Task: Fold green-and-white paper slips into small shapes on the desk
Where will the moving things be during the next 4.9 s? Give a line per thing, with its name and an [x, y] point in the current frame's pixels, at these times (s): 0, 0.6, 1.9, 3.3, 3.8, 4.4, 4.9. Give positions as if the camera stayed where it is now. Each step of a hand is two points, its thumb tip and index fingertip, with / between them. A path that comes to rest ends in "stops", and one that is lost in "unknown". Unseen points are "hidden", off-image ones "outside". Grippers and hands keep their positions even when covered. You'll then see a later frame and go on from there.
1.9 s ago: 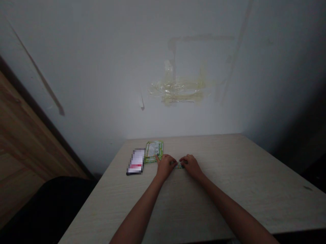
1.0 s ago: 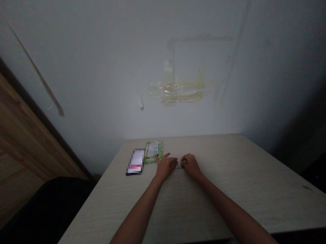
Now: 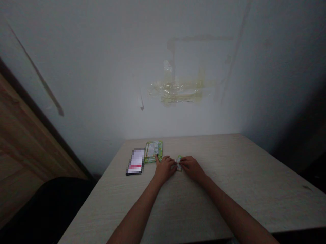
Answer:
right hand: [182, 165]/[178, 164] [181, 164]/[178, 163] [186, 159]/[182, 154] [183, 165]/[180, 160] [185, 169]/[181, 163] [185, 168]/[182, 164] [184, 167]/[183, 165]

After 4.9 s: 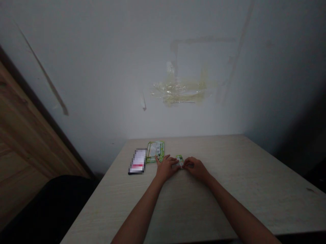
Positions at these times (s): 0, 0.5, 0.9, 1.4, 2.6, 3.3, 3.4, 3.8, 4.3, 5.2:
right hand: [185, 167]/[184, 166] [185, 165]/[183, 165] [184, 162]/[183, 161] [184, 161]/[181, 157] [185, 164]/[183, 161] [186, 168]/[184, 166] [187, 169]/[184, 167] [186, 170]/[184, 169] [185, 166]/[185, 164] [185, 160]/[183, 158]

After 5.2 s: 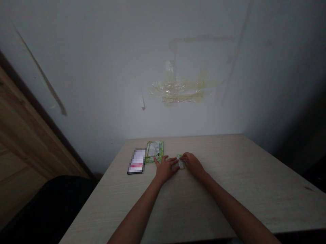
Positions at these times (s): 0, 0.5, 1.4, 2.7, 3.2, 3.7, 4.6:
left hand: [179, 167]/[179, 160] [179, 167]/[179, 160] [178, 168]/[178, 162] [176, 167]/[175, 159] [172, 161]/[173, 158] [173, 161]/[173, 161] [177, 167]/[175, 162]

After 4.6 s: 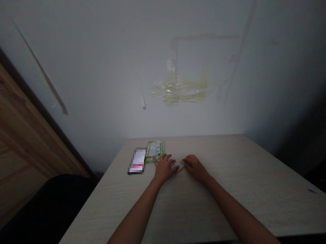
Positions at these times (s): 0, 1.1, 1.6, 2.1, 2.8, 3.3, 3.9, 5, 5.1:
right hand: [185, 164]/[182, 161] [185, 165]/[184, 164] [185, 165]/[184, 165] [185, 165]/[185, 167] [187, 166]/[184, 165] [186, 166]/[182, 166] [186, 167]/[182, 167] [184, 170]/[179, 169] [184, 169]/[179, 168]

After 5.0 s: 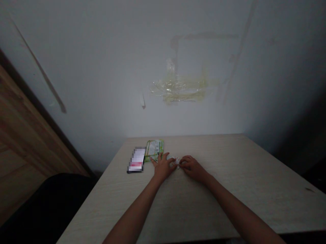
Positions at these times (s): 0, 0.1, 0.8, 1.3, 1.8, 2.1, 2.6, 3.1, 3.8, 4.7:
right hand: [183, 169]/[178, 168] [183, 168]/[178, 167] [183, 168]/[179, 166] [183, 167]/[180, 165] [183, 167]/[179, 166] [183, 165]/[179, 164] [185, 162]/[183, 162] [182, 167]/[181, 166] [183, 163]/[181, 162] [182, 166]/[182, 166]

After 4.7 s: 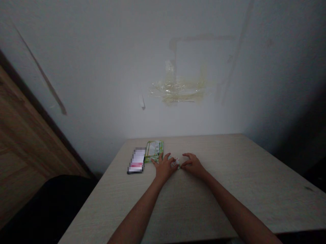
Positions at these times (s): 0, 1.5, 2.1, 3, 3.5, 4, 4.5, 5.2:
left hand: [178, 165]/[176, 162] [178, 166]/[176, 162] [178, 166]/[175, 162] [178, 165]/[176, 162] [176, 163]/[176, 162] [178, 165]/[179, 164] [179, 169]/[180, 167] [179, 170]/[180, 167]
right hand: [182, 167]/[182, 166] [182, 167]/[181, 166] [182, 164]/[181, 163] [183, 164]/[181, 163] [184, 164]/[182, 162] [186, 163]/[183, 160] [184, 165]/[182, 158] [184, 166]/[181, 165]

